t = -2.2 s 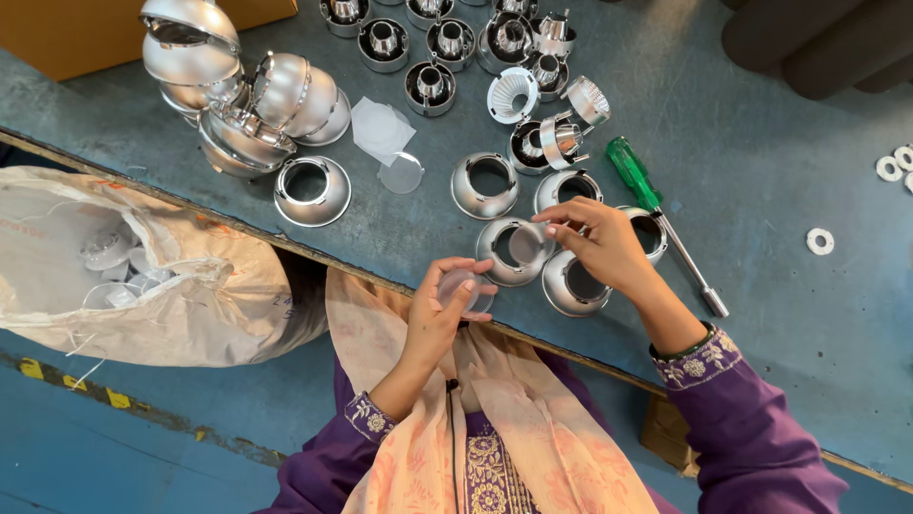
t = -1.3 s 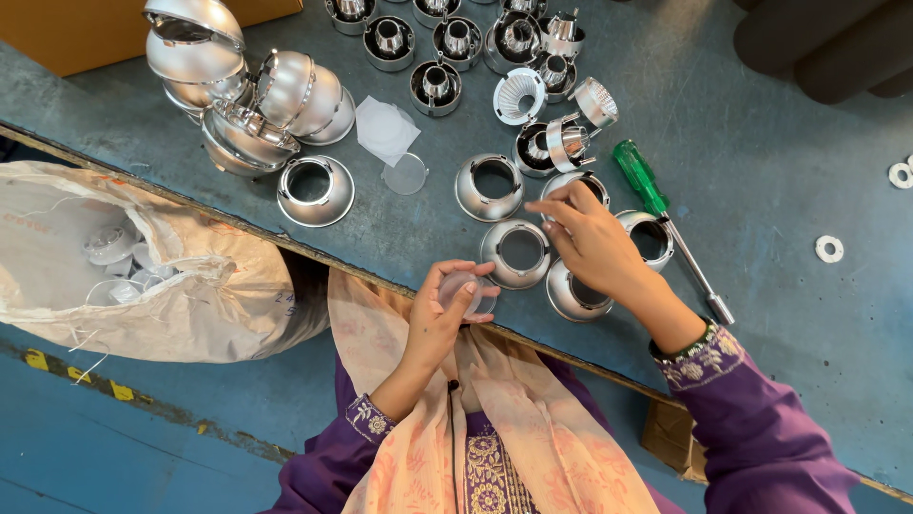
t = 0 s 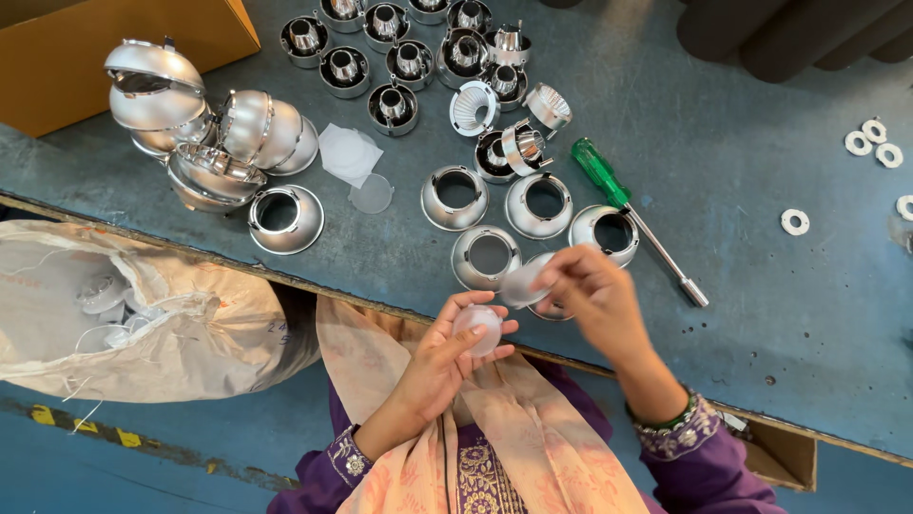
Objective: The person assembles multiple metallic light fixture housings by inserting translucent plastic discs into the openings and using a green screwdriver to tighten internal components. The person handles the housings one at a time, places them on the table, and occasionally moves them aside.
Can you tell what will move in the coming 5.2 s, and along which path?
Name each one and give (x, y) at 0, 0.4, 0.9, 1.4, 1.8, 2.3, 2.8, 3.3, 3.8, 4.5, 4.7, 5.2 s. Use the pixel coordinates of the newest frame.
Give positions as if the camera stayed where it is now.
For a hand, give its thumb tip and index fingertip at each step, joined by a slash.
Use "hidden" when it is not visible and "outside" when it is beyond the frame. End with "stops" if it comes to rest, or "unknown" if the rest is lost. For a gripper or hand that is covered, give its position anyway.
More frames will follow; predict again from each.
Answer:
stack of translucent plastic discs: (478, 330) (463, 328) (452, 326) stops
translucent plastic disc: (528, 280) (550, 195) (546, 198) (541, 201) (539, 203) (541, 200) (550, 190) (545, 192) (538, 197) (534, 205) stops
left hand: (479, 325)/(489, 297) (464, 318)/(473, 299) (452, 316)/(461, 299) stops
right hand: (551, 276)/(548, 273) (554, 178)/(560, 169) (540, 181)/(543, 171) (548, 181)/(553, 166) (561, 211)/(558, 178) (554, 220)/(553, 181) (579, 187)/(570, 179) (573, 185)/(567, 177) (567, 186)/(562, 180) (577, 187)/(569, 177) (577, 205)/(563, 203) (576, 214)/(554, 202)

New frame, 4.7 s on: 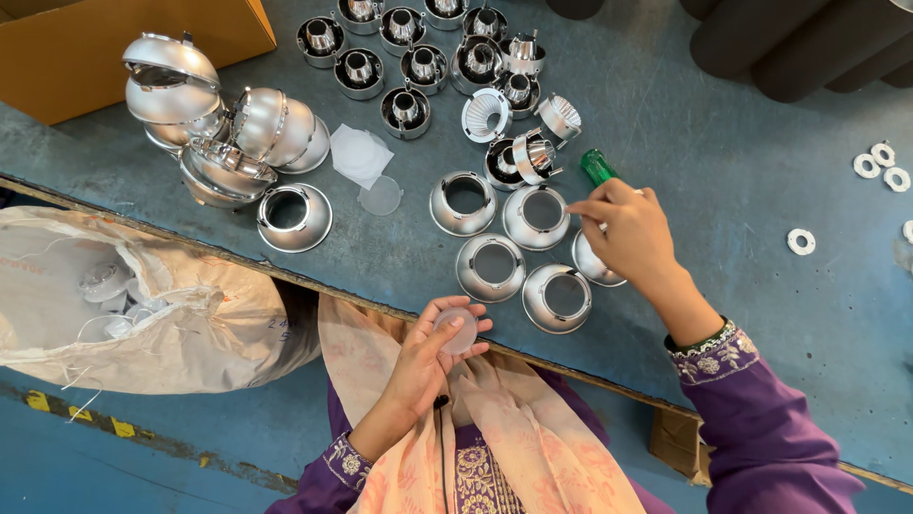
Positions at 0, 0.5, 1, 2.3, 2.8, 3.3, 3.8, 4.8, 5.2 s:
stack of translucent plastic discs: (456, 330) (454, 331) (471, 326) (449, 330) (450, 341) (427, 324) (405, 245) (412, 239) (412, 236)
translucent plastic disc: hidden hidden hidden (493, 298) (486, 294) (468, 289) (474, 175) (469, 190) (468, 192)
left hand: (456, 318)/(467, 303) (454, 318)/(464, 303) (434, 304)/(475, 282) (449, 321)/(455, 300) (450, 318)/(462, 303) (443, 305)/(436, 298) (427, 235)/(421, 223) (433, 227)/(429, 220) (432, 227)/(428, 219)
right hand: (585, 216)/(572, 213) (585, 225)/(563, 212) (484, 322)/(486, 293) (513, 297)/(510, 290) (499, 288)/(484, 270) (485, 292)/(478, 277) (478, 160)/(472, 152) (477, 177)/(477, 171) (494, 180)/(474, 173)

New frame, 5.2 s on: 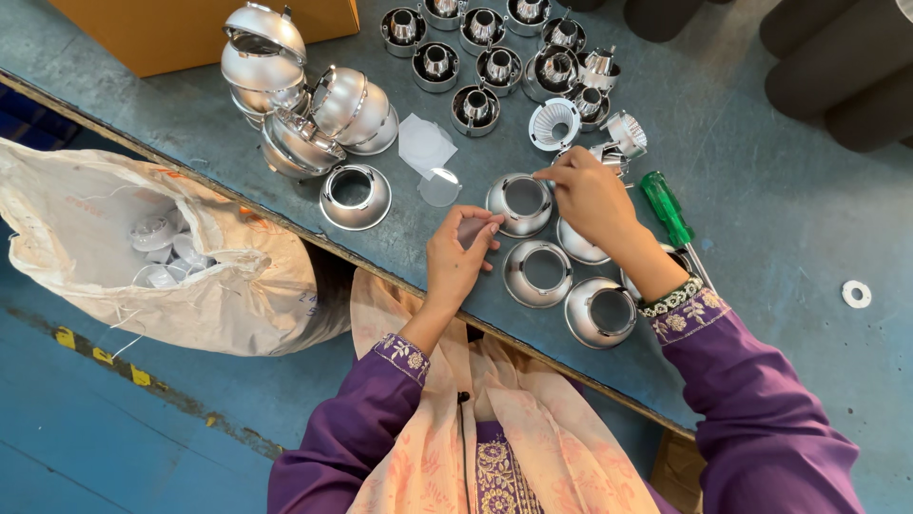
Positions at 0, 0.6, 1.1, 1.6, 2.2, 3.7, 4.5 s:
stack of translucent plastic discs: (472, 231) (473, 231) (471, 230) (466, 225) (511, 280) (440, 177) (440, 177)
translucent plastic disc: hidden hidden hidden hidden (529, 260) (682, 269) (679, 267)
left hand: (493, 224)/(489, 217) (493, 225)/(489, 217) (492, 224)/(488, 217) (488, 217)/(483, 209) (510, 267)/(526, 248) (486, 229)/(484, 212) (486, 228)/(483, 213)
right hand: (558, 188)/(539, 178) (554, 192)/(538, 185) (556, 206)/(532, 202) (550, 227)/(523, 210) (550, 253)/(547, 249) (713, 272)/(713, 278) (711, 271)/(710, 277)

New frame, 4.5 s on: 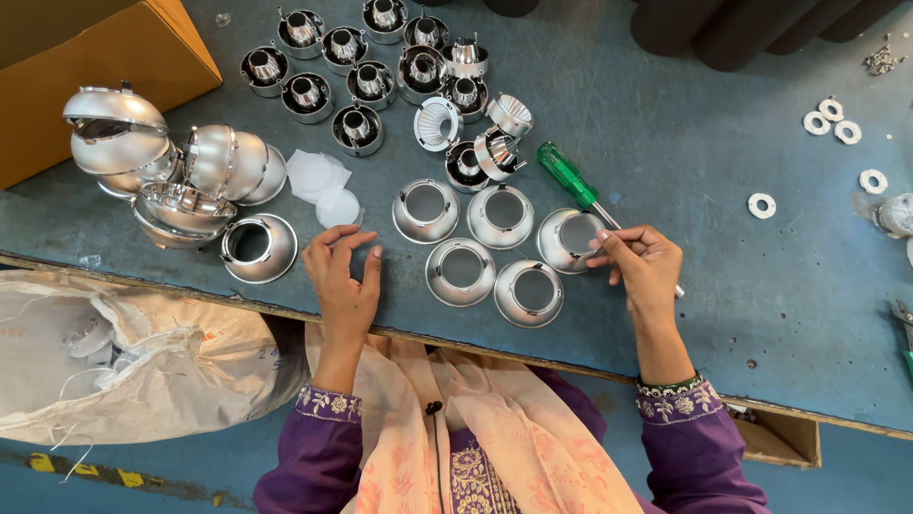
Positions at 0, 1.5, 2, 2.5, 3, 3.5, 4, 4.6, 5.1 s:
silver dome housing: (528, 293) (528, 293) (528, 293) (528, 293) (528, 293) (524, 295) (520, 306) (524, 323) (521, 334)
chrome reflector insert: (498, 153) (498, 153) (498, 153) (498, 153) (412, 160) (484, 336) (496, 339) (520, 329) (525, 330)
left hand: (381, 250)/(373, 237) (378, 253)/(370, 239) (388, 241)/(374, 219) (453, 198)/(464, 147) (427, 195)/(409, 142) (500, 369)/(481, 306) (530, 370)/(500, 305) (547, 367)/(512, 285) (544, 366)/(537, 291)
right hand: (607, 231)/(609, 237) (598, 244)/(581, 229) (612, 323)/(612, 315) (596, 332)/(602, 344) (591, 337)/(598, 348) (528, 338)/(545, 267) (524, 349)/(535, 271) (530, 364)/(568, 289) (534, 369)/(558, 293)

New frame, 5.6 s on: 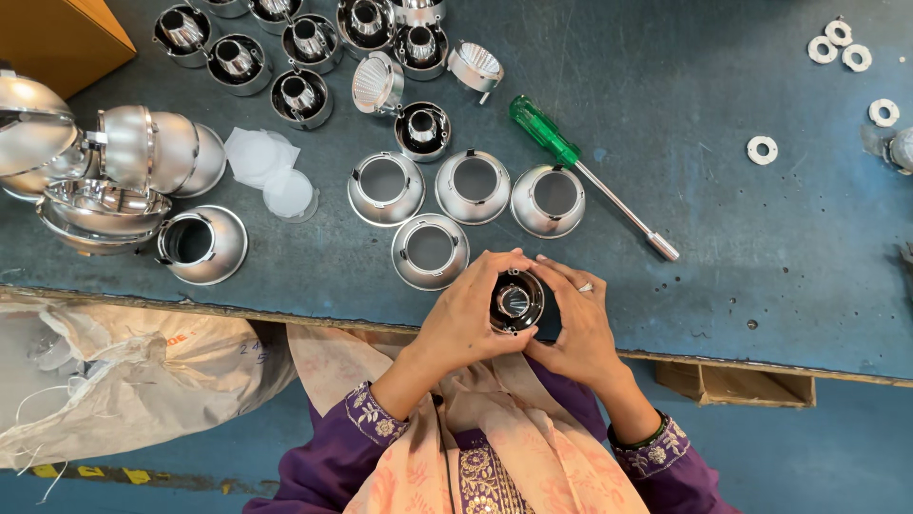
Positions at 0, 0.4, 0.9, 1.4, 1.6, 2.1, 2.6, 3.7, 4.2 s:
silver dome housing: (516, 303) (517, 302) (515, 297) (511, 301) (509, 300) (510, 289) (509, 284) (511, 285) (523, 283)
chrome reflector insert: (515, 300) (517, 298) (515, 292) (511, 297) (508, 299) (509, 286) (515, 279) (517, 280) (525, 280)
green-handled screwdriver: (589, 174) (589, 174) (589, 174) (589, 174) (589, 174) (589, 173) (651, 303) (596, 312) (599, 347)
left hand: (531, 329)/(525, 262) (532, 327)/(521, 258) (531, 351)/(521, 245) (535, 329)/(527, 263) (531, 330)/(526, 267) (531, 321)/(520, 250) (529, 321)/(485, 229) (531, 321)/(487, 232) (552, 323)/(518, 242)
right hand: (522, 334)/(531, 265) (521, 325)/(533, 264) (511, 333)/(529, 266) (520, 330)/(539, 259) (513, 332)/(536, 261) (605, 230)/(625, 194) (682, 361)/(683, 334) (647, 374)/(632, 331) (612, 402)/(608, 374)

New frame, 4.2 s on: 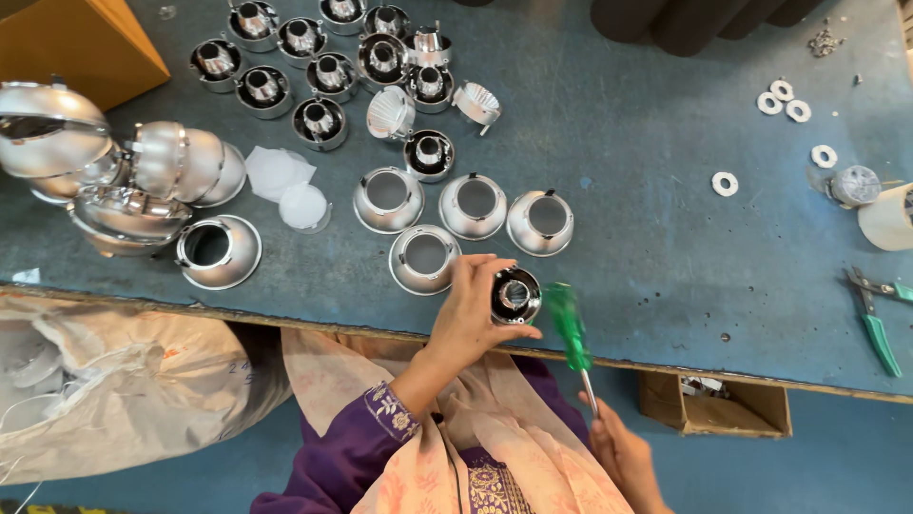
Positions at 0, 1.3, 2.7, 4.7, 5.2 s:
silver dome housing: (514, 298) (509, 283) (517, 278) hidden outside
chrome reflector insert: (515, 296) (510, 265) (521, 261) hidden outside
green-handled screwdriver: (582, 370) (587, 370) (604, 301) (640, 258) (645, 257)
left hand: (539, 337)/(509, 259) (511, 314)/(518, 237) (521, 304)/(501, 233) unknown
right hand: (594, 424)/(591, 396) (602, 428)/(596, 400) (627, 369)/(626, 326) (620, 306)/(613, 285) (624, 307)/(619, 287)

